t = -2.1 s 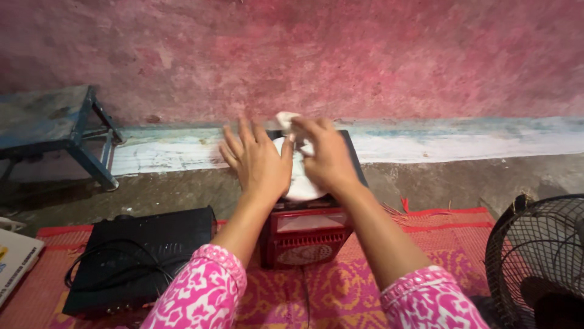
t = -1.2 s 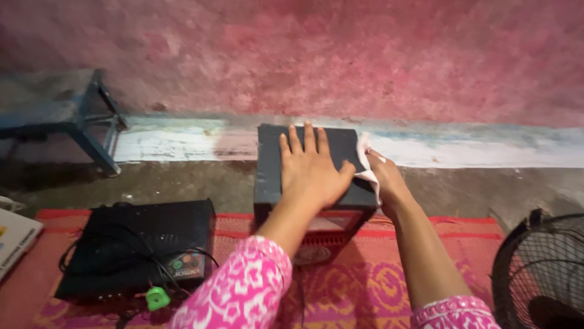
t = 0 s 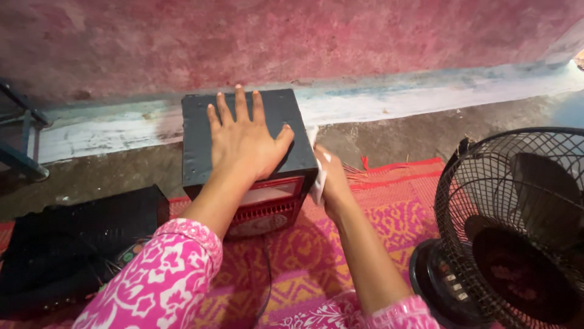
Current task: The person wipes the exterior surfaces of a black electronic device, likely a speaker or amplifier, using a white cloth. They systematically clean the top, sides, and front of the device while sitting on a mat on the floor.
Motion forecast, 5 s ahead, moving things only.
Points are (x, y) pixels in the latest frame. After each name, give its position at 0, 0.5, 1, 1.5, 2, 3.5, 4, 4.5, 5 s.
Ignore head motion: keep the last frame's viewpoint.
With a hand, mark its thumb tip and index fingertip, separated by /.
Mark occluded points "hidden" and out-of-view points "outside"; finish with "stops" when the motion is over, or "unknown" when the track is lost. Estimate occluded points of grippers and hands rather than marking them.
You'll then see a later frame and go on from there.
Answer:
black speaker box with red front: (251, 163) (254, 160) (253, 160) (252, 160) (254, 158) (259, 152) stops
white cloth: (318, 170) (306, 112) (309, 141) (310, 184) (306, 108) (298, 85) (302, 153) (305, 211) (311, 198)
right hand: (310, 147)/(299, 151) (305, 107)/(293, 107) (313, 128)/(301, 117) (313, 150)/(299, 155) (309, 101)/(297, 95) (303, 95)/(291, 102) (304, 139)/(296, 144) (302, 169)/(291, 170) (310, 152)/(299, 150)

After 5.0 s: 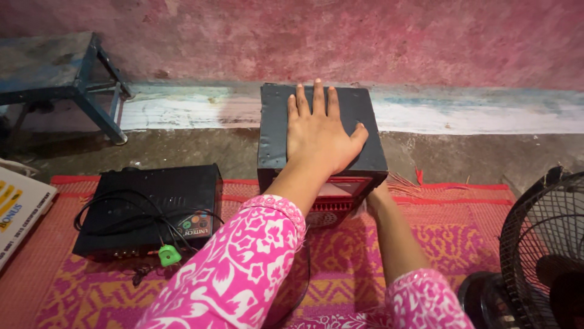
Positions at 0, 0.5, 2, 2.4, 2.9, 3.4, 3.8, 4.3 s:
white cloth: (360, 209) hidden hidden hidden (348, 234) (343, 231) (348, 233) (352, 236)
right hand: (366, 162)/(355, 158) (372, 140)/(362, 139) (374, 132)/(365, 129) (379, 142)/(367, 143) (355, 191)/(349, 185) (359, 177)/(351, 174) (369, 138)/(363, 138) (348, 209)/(353, 208)

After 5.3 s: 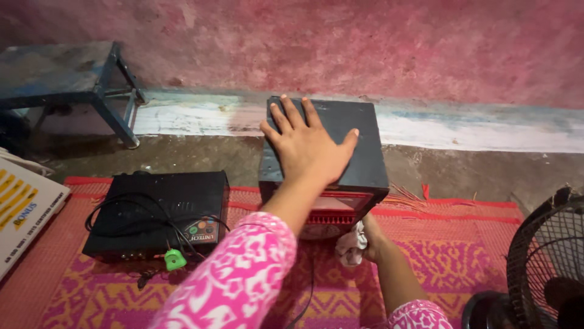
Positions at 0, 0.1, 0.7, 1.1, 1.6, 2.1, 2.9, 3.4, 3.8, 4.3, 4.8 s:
black speaker box with red front: (322, 166) (307, 166) (282, 163) (312, 179) (314, 175) (323, 174) (313, 179) (323, 176) (321, 176) (317, 177) (308, 177)
white cloth: (351, 245) (350, 241) (359, 216) (405, 205) (403, 198) (401, 135) (350, 130) (403, 176) (361, 112) (401, 178) (359, 151)
left hand: (352, 131)/(299, 96) (337, 123)/(284, 91) (292, 117)/(249, 100) (290, 149)/(249, 132) (325, 134)/(261, 125) (352, 144)/(297, 111) (326, 133)/(289, 113) (356, 139)/(311, 108) (353, 132)/(311, 106) (336, 133)/(297, 110) (329, 132)/(286, 110)
right hand: (354, 205)/(338, 219) (352, 203)/(337, 218) (359, 194)/(353, 207) (396, 195)/(402, 206) (395, 196)/(401, 202) (387, 138)/(389, 136) (365, 140)/(359, 148) (399, 189)/(400, 190) (367, 125)/(364, 134) (400, 186)/(402, 191) (364, 162)/(363, 161)

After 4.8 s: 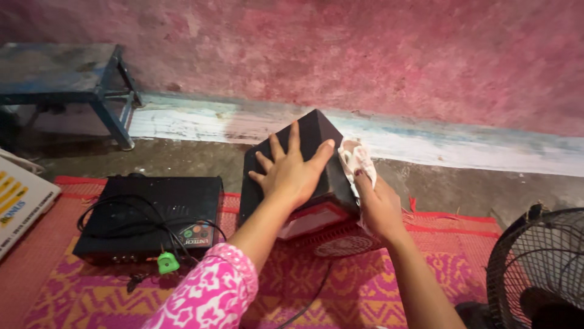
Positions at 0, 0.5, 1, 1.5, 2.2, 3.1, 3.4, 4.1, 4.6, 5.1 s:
white cloth: (357, 164) (382, 193) (315, 148) (376, 180) (349, 160) (324, 129) (381, 174) (345, 162) (377, 182) (381, 186)
left hand: (332, 145)/(291, 121) (304, 152)/(268, 129) (297, 151)/(263, 130) (315, 149)/(277, 127) (316, 147)/(277, 126) (314, 145)/(277, 128) (317, 145)/(279, 128) (307, 148)/(270, 129) (304, 150)/(268, 130) unknown
right hand: (362, 175)/(360, 174) (383, 197)/(386, 202) (319, 163)/(320, 150) (373, 185)/(376, 186) (354, 172)/(352, 169) (326, 143)/(326, 140) (377, 179)/(381, 189) (346, 176)/(346, 173) (373, 190)/(379, 194) (377, 192)/(383, 197)

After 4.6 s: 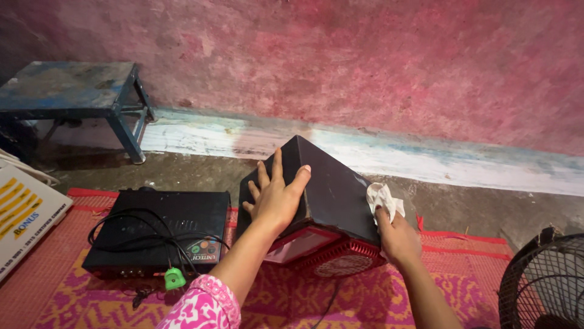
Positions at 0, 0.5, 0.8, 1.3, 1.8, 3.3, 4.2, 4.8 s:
black speaker box with red front: (313, 210) (313, 209) (314, 209) (313, 209) (314, 210) (320, 214) (333, 209) (320, 231)
white cloth: (384, 201) (388, 205) (387, 206) (390, 205) (387, 201) (369, 182) (420, 195) (411, 215)
right hand: (380, 209)/(387, 212) (384, 211)/(390, 216) (387, 212)/(392, 220) (388, 212)/(396, 212) (380, 205)/(386, 208) (362, 190)/(377, 184) (409, 188)/(414, 201) (397, 215)/(404, 221)

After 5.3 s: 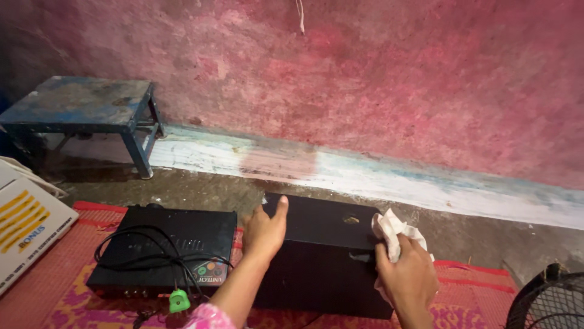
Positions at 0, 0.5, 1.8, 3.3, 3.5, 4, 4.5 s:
black speaker box with red front: (324, 254) (323, 256) (325, 256) (332, 259) (335, 260) (334, 254) (334, 255)
white cloth: (398, 238) (384, 236) (388, 230) (361, 233) (336, 239) (386, 236) (370, 225)
left hand: (284, 203)/(254, 206) (285, 219)/(254, 215) (283, 225)/(255, 214) (278, 228)/(250, 218) stops
right hand: (381, 244)/(397, 234) (353, 240)/(363, 239) (381, 237)/(394, 228) (337, 230)/(342, 215) (302, 239)/(303, 224) (351, 223)/(355, 225) (340, 218)/(346, 224)

